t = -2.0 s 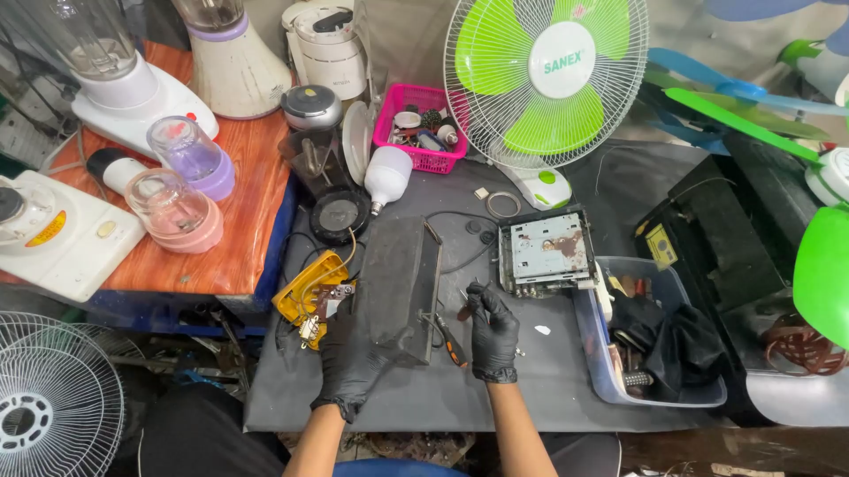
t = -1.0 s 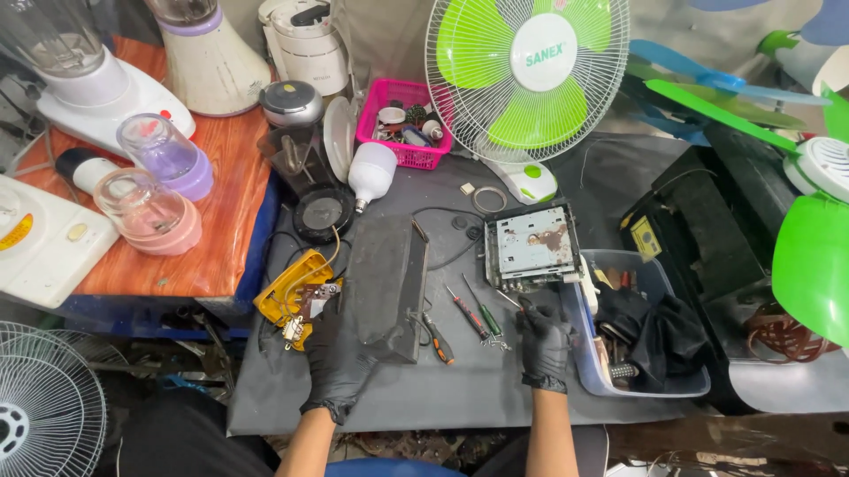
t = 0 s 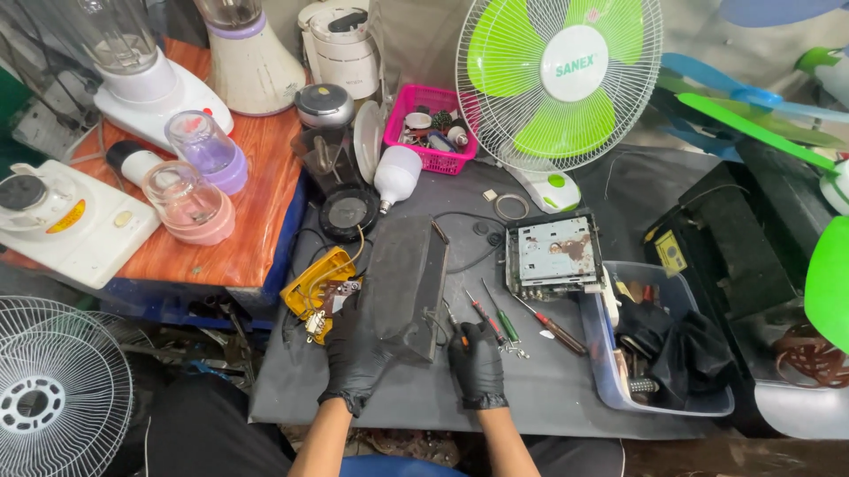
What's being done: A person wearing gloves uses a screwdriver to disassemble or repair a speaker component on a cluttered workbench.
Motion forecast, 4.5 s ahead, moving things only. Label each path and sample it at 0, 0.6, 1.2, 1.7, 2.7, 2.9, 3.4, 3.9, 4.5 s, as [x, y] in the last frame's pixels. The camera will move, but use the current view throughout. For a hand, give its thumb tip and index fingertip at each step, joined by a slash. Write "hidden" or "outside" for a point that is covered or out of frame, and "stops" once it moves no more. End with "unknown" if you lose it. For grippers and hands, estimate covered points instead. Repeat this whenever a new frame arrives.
dark grey speaker box: [406, 289] [405, 289] [401, 287] [411, 287] [427, 291] [426, 287] [426, 287] [426, 288] [434, 285]
orange and black handled cutting pliers: [458, 329] [455, 324] [450, 328] [457, 326] [474, 316] [461, 322] [441, 318] [450, 318] [480, 310]
left hand: [416, 326]/[369, 274] [417, 326]/[368, 275] [403, 320]/[373, 283] [387, 313]/[377, 280] [385, 310]/[381, 287] [376, 319]/[370, 293] [384, 341]/[378, 304] [397, 327]/[391, 300] [426, 328]/[402, 281]
right hand: [458, 334]/[458, 332] [449, 328]/[440, 326] [443, 325]/[448, 345] [444, 322]/[455, 349] [470, 318]/[463, 335] [450, 330]/[458, 317] [423, 318]/[474, 290] [437, 317]/[460, 311] [469, 314]/[467, 308]

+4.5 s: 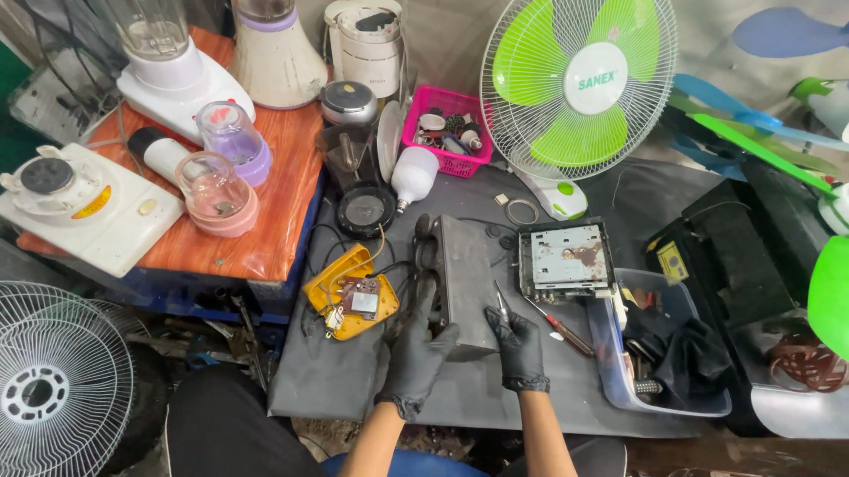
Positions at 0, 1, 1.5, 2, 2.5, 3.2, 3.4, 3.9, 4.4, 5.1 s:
dark grey speaker box: [458, 285] [468, 283] [472, 286] [473, 292] [475, 292] [477, 293] [477, 294] [473, 292] [467, 288] [453, 281]
orange and black handled cutting pliers: [504, 310] [498, 331] [503, 326] [502, 327] [503, 328] [502, 329] [502, 330] [501, 329] [494, 336] [508, 332]
small circuit board with three knobs: hidden [420, 297] [420, 297] [428, 300] [453, 306] [465, 324] [465, 323] [447, 318] [439, 309] [461, 340]
left hand: [452, 326]/[430, 279] [483, 334]/[478, 285] [485, 344]/[481, 302] [424, 310]/[417, 274] [449, 316]/[447, 290] [469, 336]/[457, 303] [468, 334]/[450, 286] [460, 267]/[464, 262] [465, 272]/[458, 276] [461, 290]/[428, 256]
right hand: [489, 314]/[485, 308] [488, 337]/[484, 328] [481, 325]/[495, 306] [485, 328]/[490, 322] [487, 330]/[496, 311] [484, 331]/[487, 326] [485, 331]/[489, 328] [485, 330]/[490, 317] [467, 334]/[469, 339] [494, 338]/[503, 317]

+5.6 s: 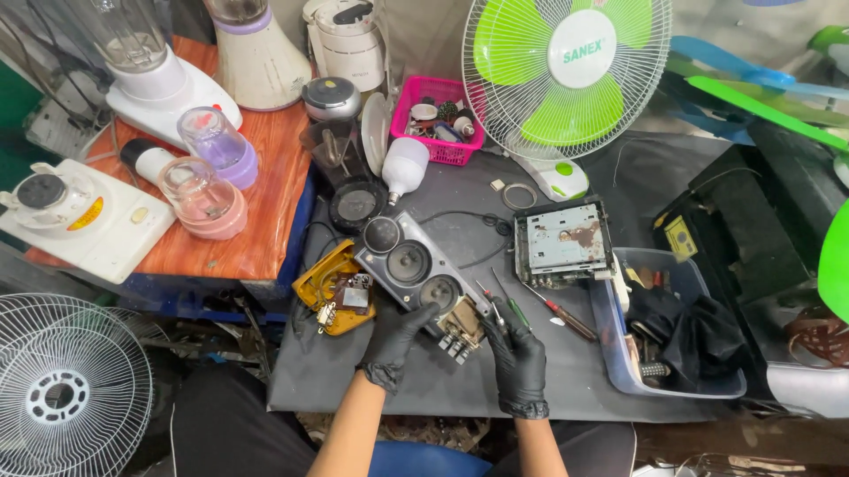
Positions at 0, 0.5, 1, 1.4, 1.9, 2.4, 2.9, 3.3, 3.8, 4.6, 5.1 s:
dark grey speaker box: [419, 281] [400, 293] [409, 297] [400, 297] [394, 300] stops
orange and black handled cutting pliers: [499, 319] [486, 321] [499, 317] [496, 320] [494, 325] [482, 325] [486, 323] [489, 323] [491, 324] [517, 325] [515, 326]
small circuit board with three knobs: [456, 341] [447, 347] [462, 348] [455, 350] [446, 353] stops
left hand: [436, 304]/[393, 263] [422, 318]/[417, 300] [439, 331]/[434, 316] [430, 330]/[427, 315] [420, 329]/[416, 316] [408, 328]/[400, 306] [420, 334]/[396, 311] [420, 337]/[394, 311] [424, 331]/[397, 303] [422, 335]/[399, 309] [420, 338]/[396, 315]
right hand: [488, 325]/[496, 300] [474, 325]/[481, 301] [485, 321]/[491, 299] [480, 322]/[486, 299] [468, 327]/[477, 303] [459, 329]/[469, 303] [458, 320]/[474, 296] [463, 318]/[478, 295] [475, 324]/[483, 297] [513, 314]/[498, 315] [511, 315]/[495, 316]

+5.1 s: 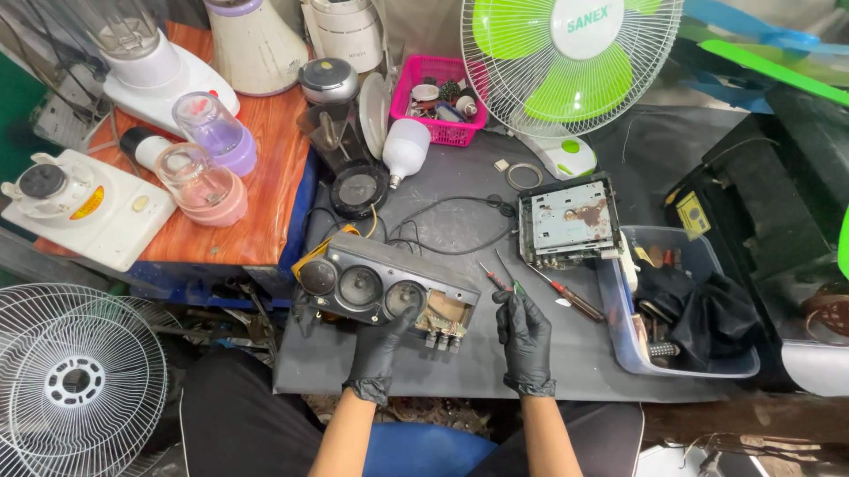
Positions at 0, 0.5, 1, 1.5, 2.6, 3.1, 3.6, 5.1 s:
orange and black handled cutting pliers: [517, 307] [498, 317] [489, 315] [496, 313] [484, 313] [512, 336] [487, 300] [491, 313]
small circuit board with three knobs: [443, 333] [445, 320] [460, 301] [459, 297] [460, 304] [450, 309] stops
left hand: [421, 321]/[398, 298] [411, 301]/[405, 292] [422, 301]/[397, 285] [417, 309]/[394, 292] [421, 301]/[419, 294] [417, 294]/[405, 286] [411, 295]/[384, 277] [415, 295]/[393, 278]
right hand: [513, 297]/[496, 297] [464, 326]/[479, 286] [432, 307]/[454, 292] [449, 309]/[468, 292] [453, 316]/[464, 298] [505, 317]/[495, 302] [489, 306]/[485, 277] [524, 283]/[525, 283]

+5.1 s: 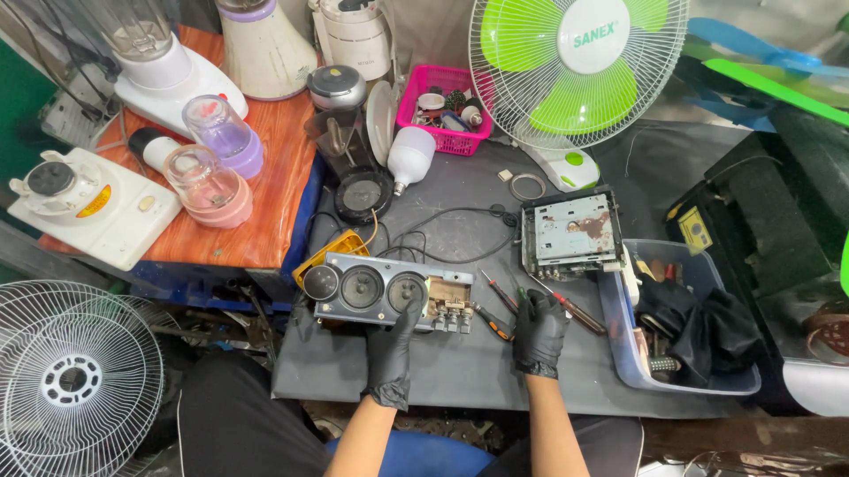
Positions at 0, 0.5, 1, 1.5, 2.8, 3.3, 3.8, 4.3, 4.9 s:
green handled screwdriver: [523, 297] [516, 319] [498, 316] [481, 276] [459, 283] [468, 279] [502, 307] [516, 317] [501, 311]
small circuit board with three knobs: [451, 318] [451, 318] [452, 314] [451, 284] [432, 279] [437, 273] stops
left hand: [418, 304]/[396, 286] [415, 304]/[388, 282] [415, 304]/[392, 283] [422, 303]/[389, 291] [431, 293]/[356, 267] [446, 294]/[442, 251] [442, 283]/[440, 258] stops
right hand: [525, 294]/[527, 294] [520, 324]/[514, 313] [466, 314]/[476, 307] [468, 278]/[476, 289] [442, 278]/[446, 293] [446, 280]/[451, 289] [496, 313]/[498, 291] [512, 319]/[517, 309] [502, 312]/[497, 309]

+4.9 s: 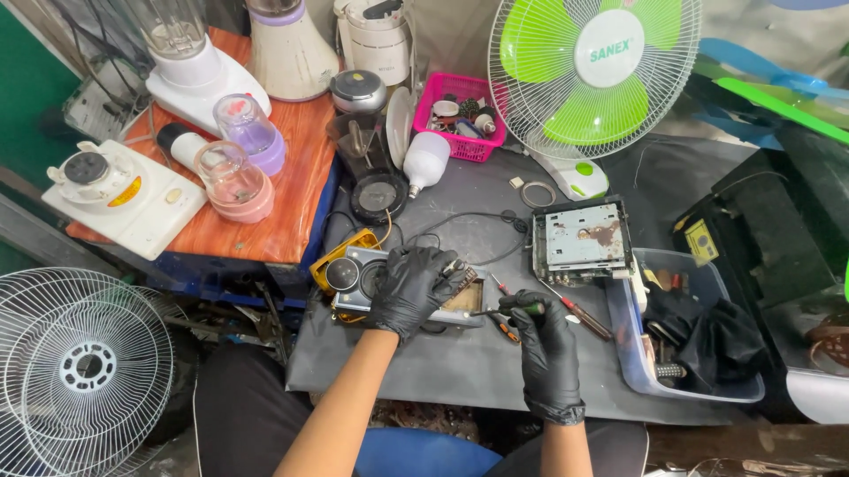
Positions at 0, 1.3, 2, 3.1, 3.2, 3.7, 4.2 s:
green handled screwdriver: [523, 309] [518, 314] [512, 315] [513, 319] [508, 318] [513, 311] [513, 312]
right hand: [521, 311]/[516, 308] [513, 314]/[515, 313] [503, 314]/[506, 313] [505, 320]/[509, 318] [498, 317]/[501, 314] [503, 311]/[505, 311] [507, 312]/[510, 307]

